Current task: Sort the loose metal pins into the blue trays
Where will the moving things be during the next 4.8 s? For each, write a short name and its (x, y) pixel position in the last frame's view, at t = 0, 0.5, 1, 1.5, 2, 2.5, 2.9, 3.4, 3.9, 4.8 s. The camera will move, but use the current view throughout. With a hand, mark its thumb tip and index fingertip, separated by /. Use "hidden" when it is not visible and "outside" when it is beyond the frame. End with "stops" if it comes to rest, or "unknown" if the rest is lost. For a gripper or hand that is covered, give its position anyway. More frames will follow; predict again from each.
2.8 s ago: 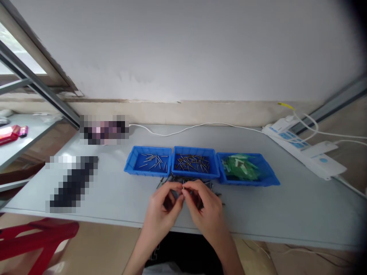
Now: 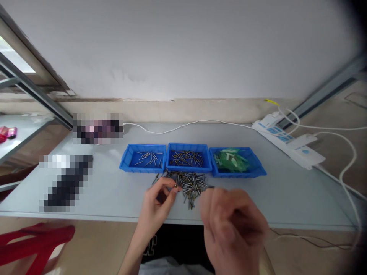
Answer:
dark metal pin: hidden hidden hidden hidden hidden (179, 180) (177, 185) (177, 187) (176, 187) (174, 185)
left hand: (177, 187)/(175, 190) (174, 188)/(175, 188) (176, 189)/(176, 187) (161, 181)/(165, 188) (166, 180)/(170, 188) (169, 181)/(172, 186) (178, 188)/(180, 190) (178, 189)/(181, 191) (174, 188)/(176, 191) (174, 187)/(175, 190)
right hand: (211, 204)/(199, 210) (182, 188)/(178, 183) (181, 189)/(179, 189) (188, 169)/(185, 169) (185, 177)/(183, 181) (183, 178)/(179, 181) (181, 185)/(177, 187) (183, 188)/(179, 189) (179, 190)/(174, 184) (180, 190)/(175, 184)

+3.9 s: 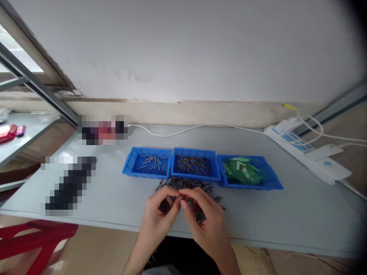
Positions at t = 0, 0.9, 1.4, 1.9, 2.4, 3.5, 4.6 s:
left hand: (179, 198)/(181, 201) (178, 196)/(179, 199) (180, 198)/(182, 199) (180, 198)/(182, 196) (163, 188)/(168, 190) (181, 199)/(185, 200) (180, 200)/(181, 201)
right hand: (184, 200)/(179, 194) (185, 200)/(179, 194) (185, 200)/(179, 193) (184, 199)/(180, 198) (197, 179)/(195, 178) (184, 198)/(181, 199) (184, 204)/(179, 203)

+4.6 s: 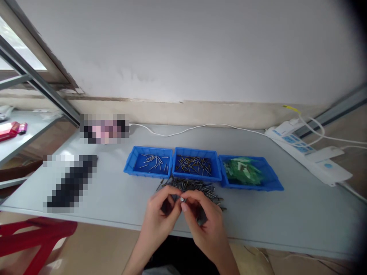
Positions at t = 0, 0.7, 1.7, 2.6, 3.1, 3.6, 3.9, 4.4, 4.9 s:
silver metal pin: (182, 199) (182, 198) (176, 169) hidden hidden hidden hidden hidden hidden
silver metal pin: hidden hidden hidden hidden hidden (184, 197) (185, 196) (178, 192) (177, 192)
left hand: (181, 199)/(182, 200) (180, 199)/(183, 199) (152, 188)/(155, 192) (159, 185)/(160, 191) unknown
right hand: (186, 203)/(181, 202) (187, 202)/(182, 199) (178, 173)/(175, 167) (185, 193)/(184, 198) unknown

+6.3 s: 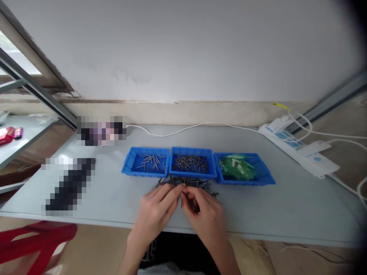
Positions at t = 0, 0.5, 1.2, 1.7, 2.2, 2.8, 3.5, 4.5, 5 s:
dark metal pin: hidden hidden hidden hidden hidden hidden (183, 194) (182, 196) (173, 190)
left hand: (176, 195)/(183, 185) (180, 193)/(189, 188) (179, 194)/(189, 190) (180, 196)/(188, 186) (169, 186)/(176, 189) (170, 186)/(176, 190) (171, 185)/(176, 190) (183, 197)/(184, 196) (173, 192)/(179, 191)
right hand: (186, 193)/(184, 195) (191, 198)/(188, 196) (186, 197)/(183, 196) (190, 193)/(188, 192) (189, 188)/(189, 187) (185, 192)/(187, 199) (189, 193)/(186, 198) (185, 198)/(175, 199) (189, 197)/(181, 190)

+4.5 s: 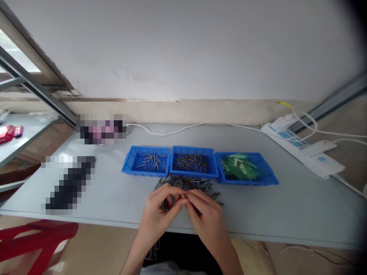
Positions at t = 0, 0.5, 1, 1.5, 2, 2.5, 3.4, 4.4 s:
dark metal pin: (183, 196) (174, 190) (182, 192) (179, 189) (182, 191) (181, 192) (185, 182) hidden
left hand: (184, 197)/(185, 196) (174, 191)/(180, 191) (179, 193)/(183, 194) (176, 190)/(178, 189) (179, 193)/(181, 194) (178, 193)/(182, 193) (171, 186)/(175, 189) (170, 184)/(174, 189)
right hand: (186, 198)/(176, 199) (190, 197)/(182, 190) (190, 198)/(182, 188) (185, 191)/(179, 181) (185, 195)/(180, 188) (185, 195)/(180, 187) (189, 181)/(184, 176) (182, 187)/(179, 190)

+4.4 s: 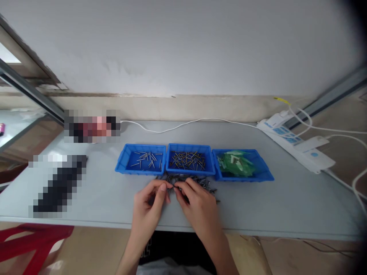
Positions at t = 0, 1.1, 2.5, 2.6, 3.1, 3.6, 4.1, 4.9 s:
silver metal pin: (174, 186) (181, 193) (173, 189) (165, 182) hidden hidden hidden hidden
left hand: (165, 184)/(170, 188) (175, 194)/(179, 195) (170, 191)/(172, 192) (164, 185)/(163, 186) (147, 176)/(147, 169) (167, 189)/(172, 187) stops
right hand: (178, 186)/(175, 189) (187, 196)/(178, 188) (187, 192)/(180, 192) (184, 191)/(178, 190) (179, 189)/(178, 190) stops

